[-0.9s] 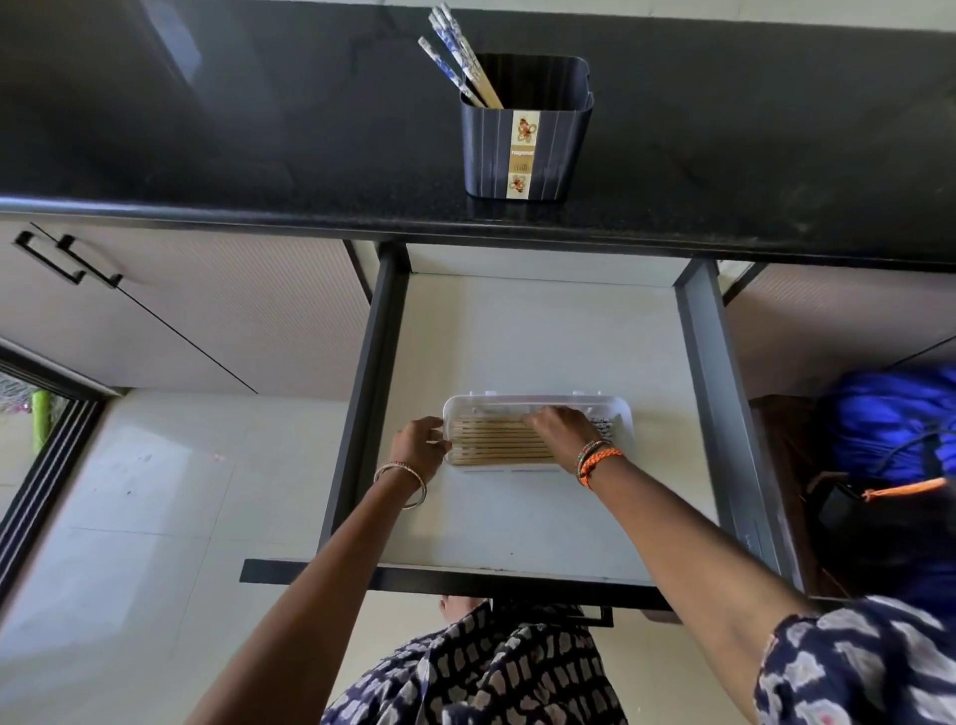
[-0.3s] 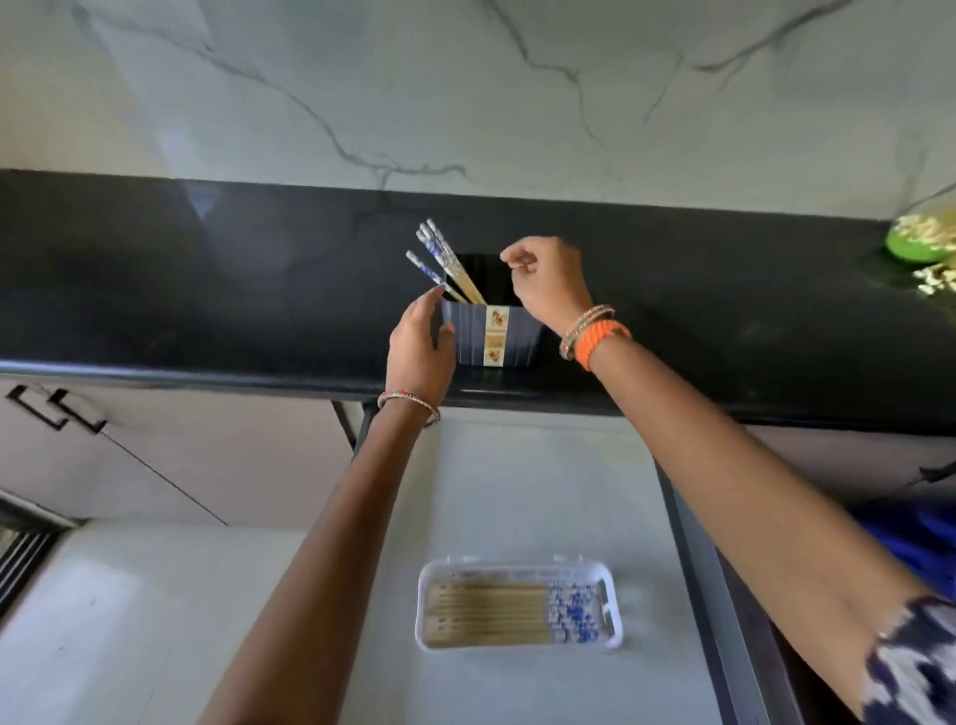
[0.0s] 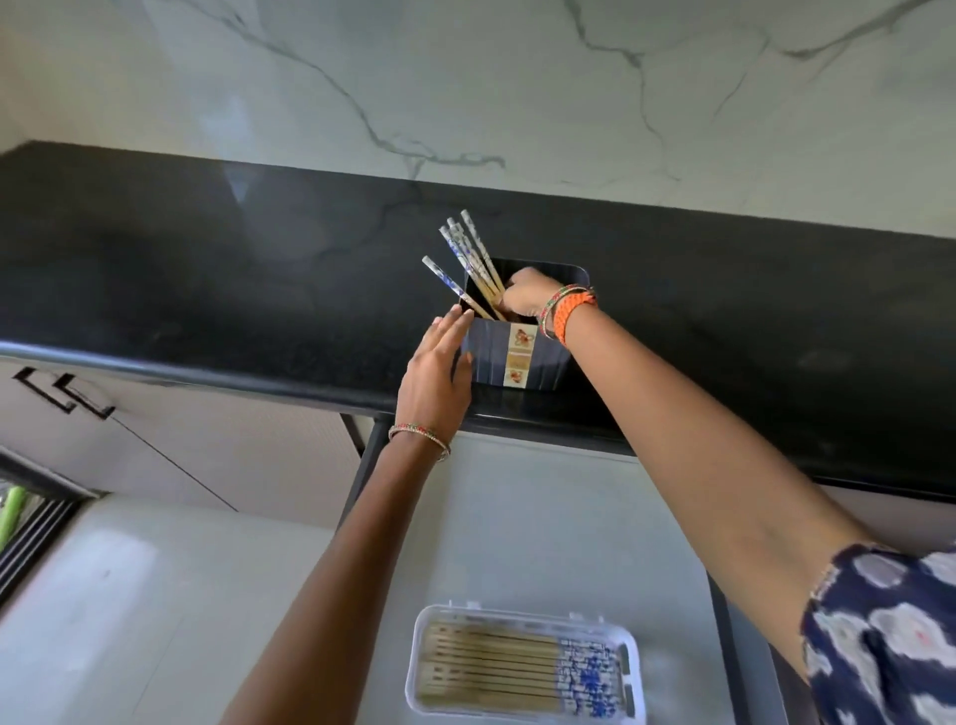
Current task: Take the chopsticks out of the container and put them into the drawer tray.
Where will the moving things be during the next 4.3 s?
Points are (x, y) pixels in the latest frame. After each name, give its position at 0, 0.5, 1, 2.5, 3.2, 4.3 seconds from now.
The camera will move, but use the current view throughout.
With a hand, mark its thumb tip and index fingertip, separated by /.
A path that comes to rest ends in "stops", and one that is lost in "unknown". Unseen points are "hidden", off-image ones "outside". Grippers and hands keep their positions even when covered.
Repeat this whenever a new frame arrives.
first pair of blue-patterned wooden chopsticks: (491, 272) (516, 246) (654, 436) hidden hidden hidden
left hand: (463, 352)/(466, 306) (462, 351)/(442, 290) (442, 499)/(429, 443) (406, 677)/(416, 637) (446, 388)/(462, 347) (454, 333)/(483, 307)
right hand: (503, 301)/(504, 303) (511, 260)/(513, 272) (643, 415)/(672, 399) (538, 647)/(531, 654) (577, 364)/(554, 363) (493, 292)/(498, 290)

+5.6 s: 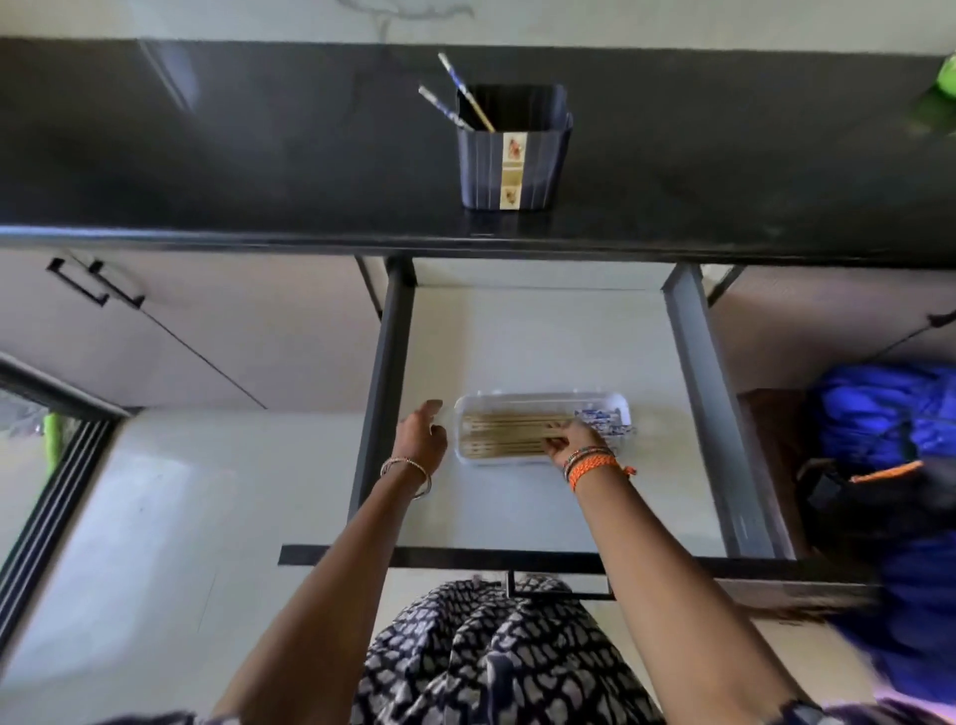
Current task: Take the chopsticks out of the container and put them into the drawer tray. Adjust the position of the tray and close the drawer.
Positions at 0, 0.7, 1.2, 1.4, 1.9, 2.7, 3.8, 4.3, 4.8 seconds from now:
third pair of blue-patterned wooden chopsticks: (481, 123) (481, 123) (478, 111) (481, 102) (597, 100) (544, 428) hidden hidden hidden
clear plastic tray: (542, 426) (542, 426) (542, 426) (542, 426) (542, 426) (541, 427) (576, 493) stops
kitchen drawer with dark rim: (548, 414) (548, 414) (548, 414) (548, 414) (548, 414) (548, 414) (558, 421) (551, 357) (539, 291)
left hand: (430, 431)/(439, 405) (435, 256)/(439, 222) (422, 178)/(428, 148) (426, 192)/(434, 164) (439, 312)/(449, 289) (459, 439)/(458, 421) (524, 582)/(533, 553) (520, 449)/(531, 427) (514, 311)/(522, 264)
right hand: (565, 436)/(549, 416) (529, 151)/(523, 148) (438, 108)/(481, 120) (462, 95)/(490, 107) (622, 64)/(616, 71) (579, 408)/(569, 402) (609, 584)/(616, 579) (612, 442)/(604, 445) (611, 289)/(594, 246)

